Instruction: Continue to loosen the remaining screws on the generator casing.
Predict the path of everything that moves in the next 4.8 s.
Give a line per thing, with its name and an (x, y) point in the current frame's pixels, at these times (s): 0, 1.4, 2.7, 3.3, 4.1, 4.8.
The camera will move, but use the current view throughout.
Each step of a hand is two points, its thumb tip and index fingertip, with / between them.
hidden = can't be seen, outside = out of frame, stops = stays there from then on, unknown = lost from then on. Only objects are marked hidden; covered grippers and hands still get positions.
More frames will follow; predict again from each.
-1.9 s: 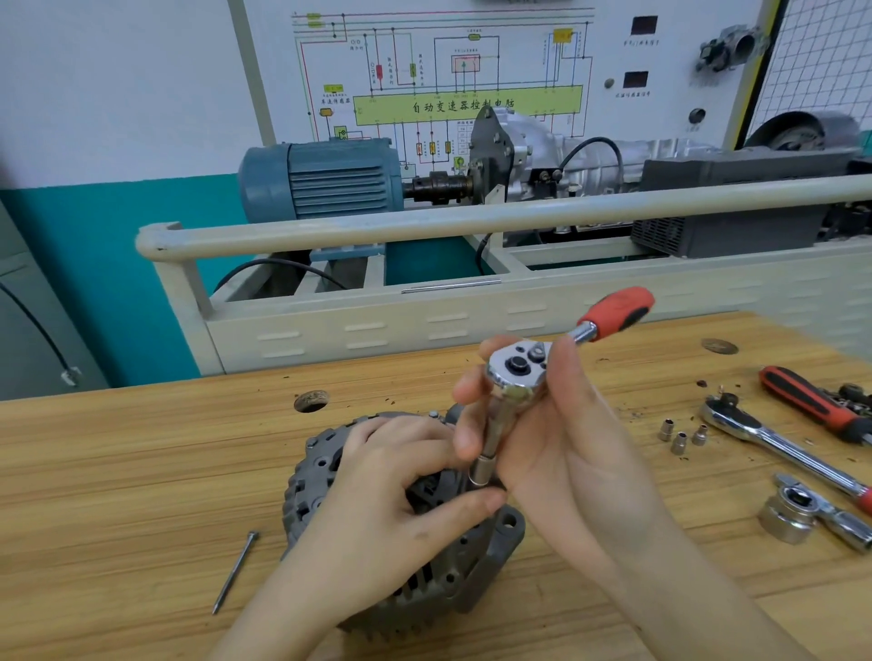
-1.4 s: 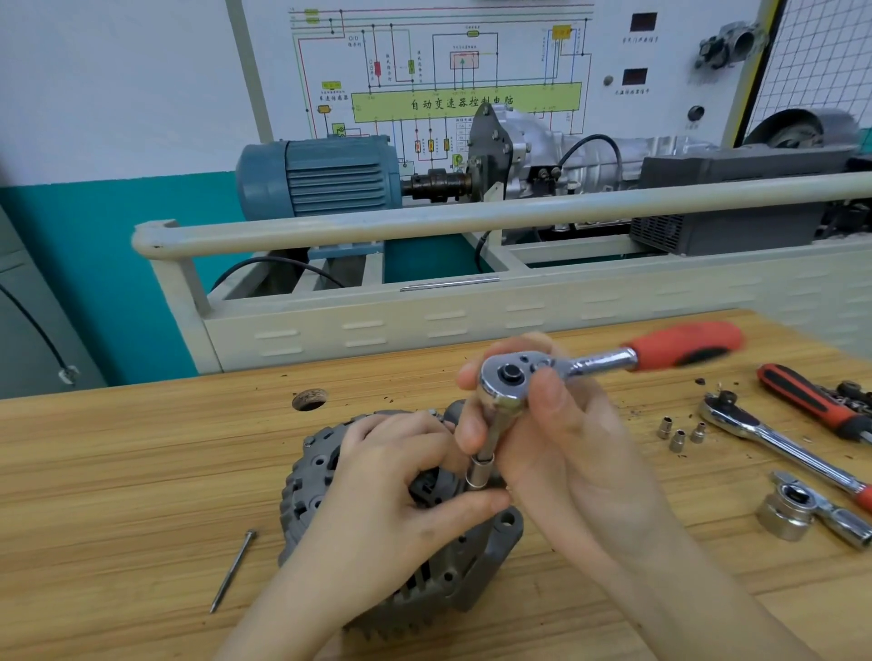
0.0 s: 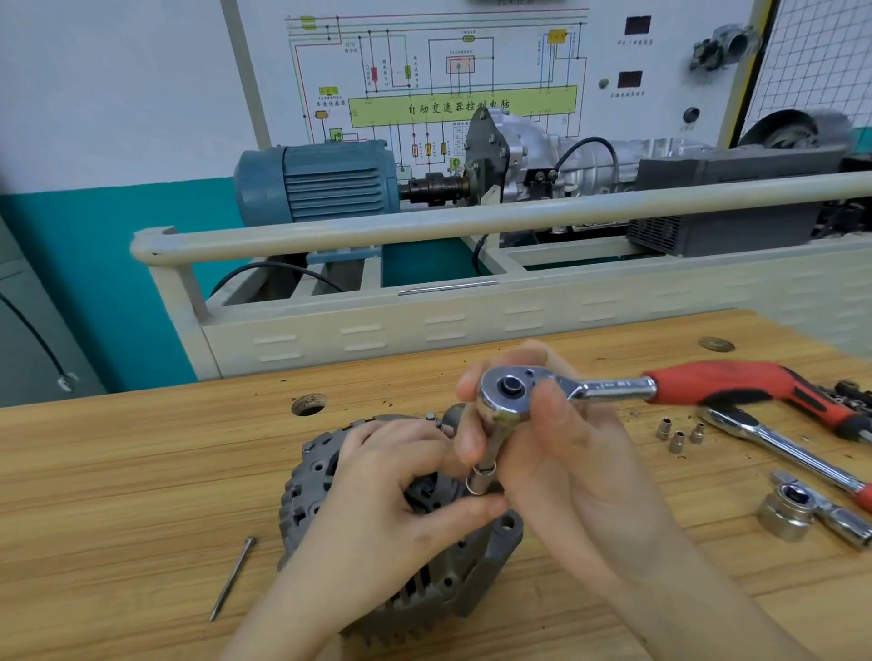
red-handled ratchet wrench with extension and socket: (606, 390) (606, 371) (589, 366) (575, 359) (616, 406) (583, 364)
left hand: (520, 507)/(493, 485) (519, 497)/(492, 510) (508, 493)/(486, 492) (504, 495)/(489, 481) (511, 499)/(496, 469) (513, 496)/(487, 484)
right hand: (548, 390)/(487, 379) (580, 362)/(510, 374) (578, 386)/(493, 365) (534, 359)/(445, 360) (533, 430)/(481, 376) (529, 379)/(458, 381)

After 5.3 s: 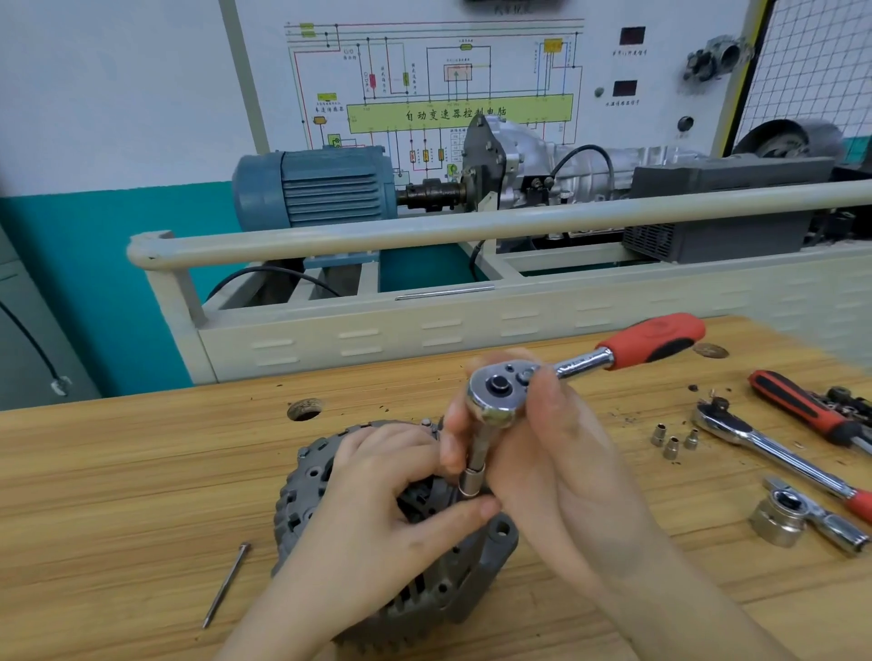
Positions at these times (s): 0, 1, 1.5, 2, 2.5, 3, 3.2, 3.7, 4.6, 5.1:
red-handled ratchet wrench with extension and socket: (575, 365) (585, 376) (607, 402) (613, 405) (572, 355) (586, 364) (581, 360) (604, 392) (608, 399) (581, 369)
left hand: (505, 501)/(487, 481) (503, 500)/(483, 481) (512, 504)/(492, 497) (506, 505)/(470, 507) (502, 499)/(490, 489) (505, 494)/(485, 482) (506, 498)/(494, 484) (510, 502)/(482, 492) (510, 505)/(495, 494) (504, 499)/(487, 487)
right hand: (534, 366)/(461, 369) (526, 380)/(461, 379) (530, 408)/(476, 383) (537, 404)/(494, 379) (550, 359)/(468, 371) (553, 360)/(470, 380) (561, 363)/(468, 371) (542, 409)/(491, 388) (536, 428)/(486, 397) (548, 372)/(465, 390)

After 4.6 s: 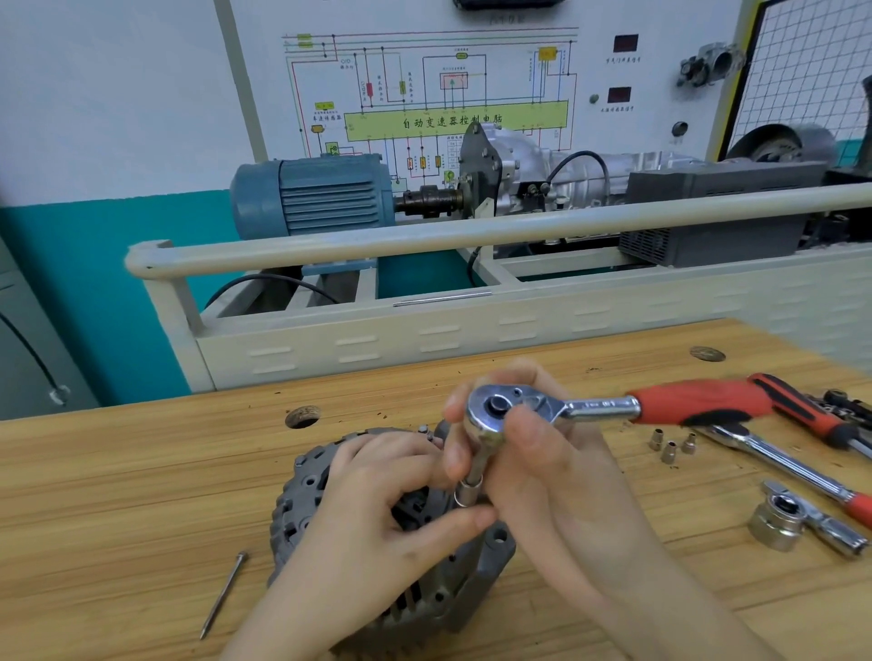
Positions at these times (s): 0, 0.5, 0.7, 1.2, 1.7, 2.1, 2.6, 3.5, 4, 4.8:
red-handled ratchet wrench with extension and socket: (595, 408) (568, 377) (574, 376) (572, 373) (595, 400) (570, 373) (571, 381) (553, 367) (550, 366) (564, 373)
left hand: (504, 513)/(490, 502) (498, 506)/(482, 494) (498, 502)/(485, 501) (497, 504)/(495, 489) (504, 511)/(482, 509) (498, 511)/(492, 504) (505, 521)/(492, 504) (506, 519)/(490, 522) (500, 514)/(481, 507) (502, 511)/(486, 500)
right hand: (524, 437)/(477, 406) (536, 382)/(456, 399) (542, 383)/(462, 395) (541, 379)/(456, 384) (540, 414)/(481, 392) (538, 371)/(451, 374) (542, 391)/(450, 389) (546, 383)/(446, 396) (541, 377)/(437, 403) (540, 399)/(446, 410)

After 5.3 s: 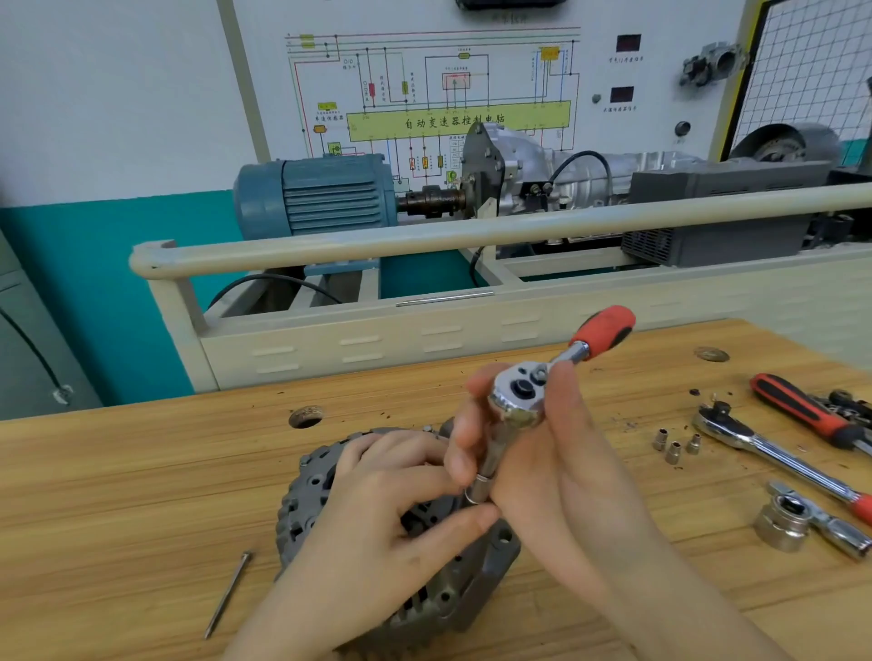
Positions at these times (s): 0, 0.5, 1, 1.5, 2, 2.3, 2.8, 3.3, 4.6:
red-handled ratchet wrench with extension and socket: (564, 358) (584, 365) (606, 395) (618, 418) (625, 408) (594, 371) (619, 410) (594, 373) (601, 373)
left hand: (502, 511)/(499, 515) (506, 519)/(499, 520) (514, 513)/(510, 515) (512, 519)/(501, 492) (512, 521)/(487, 518) (507, 506)/(505, 498) (518, 514)/(495, 504) (497, 537)/(476, 526) (499, 530)/(472, 522)
right hand: (562, 363)/(462, 386) (570, 362)/(474, 375) (562, 405)/(478, 391) (560, 440)/(488, 407) (561, 424)/(494, 402) (570, 361)/(481, 389) (568, 419)/(491, 403) (570, 374)/(472, 388) (580, 359)/(487, 365)

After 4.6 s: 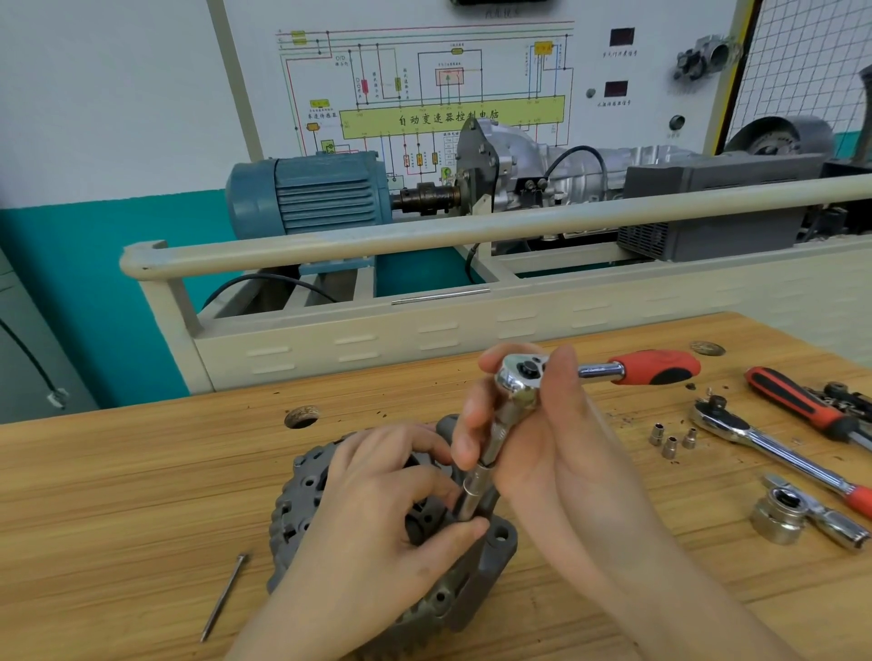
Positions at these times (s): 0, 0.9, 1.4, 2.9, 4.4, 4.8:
red-handled ratchet wrench with extension and socket: (593, 371) (580, 361) (532, 344) (518, 340) (540, 346) (556, 362)
left hand: (494, 530)/(467, 522) (492, 503)/(462, 526) (499, 530)/(480, 527) (502, 531)/(492, 468) (503, 526)/(482, 497) (503, 526)/(489, 496)
right hand: (571, 357)/(477, 364) (537, 334)/(444, 371) (540, 326)/(452, 357) (541, 331)/(446, 374) (536, 348)/(446, 376) (527, 369)/(445, 384)

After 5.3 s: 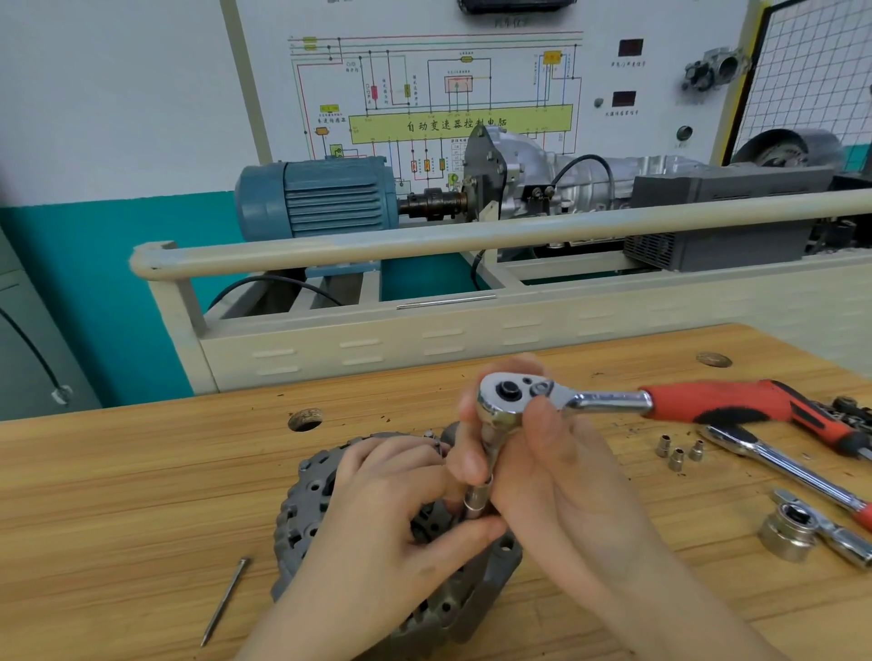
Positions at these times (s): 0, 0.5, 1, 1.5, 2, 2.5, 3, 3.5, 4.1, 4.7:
red-handled ratchet wrench with extension and socket: (604, 401) (557, 357) (600, 398) (590, 379) (578, 363) (621, 412) (604, 388) (610, 391) (621, 422) (624, 417)
left hand: (515, 544)/(488, 510) (511, 537)/(502, 517) (514, 539)/(495, 507) (512, 544)/(491, 520) (513, 541)/(487, 514) (514, 544)/(470, 531) (512, 540)/(473, 532) (509, 540)/(474, 519) (513, 544)/(480, 516) (511, 545)/(493, 504)
right hand: (545, 425)/(482, 386) (557, 366)/(459, 380) (534, 411)/(475, 388) (549, 393)/(478, 384) (566, 359)/(478, 381) (547, 426)/(518, 386) (551, 395)/(503, 384) (553, 392)/(505, 381) (529, 456)/(478, 409) (535, 422)/(507, 394)

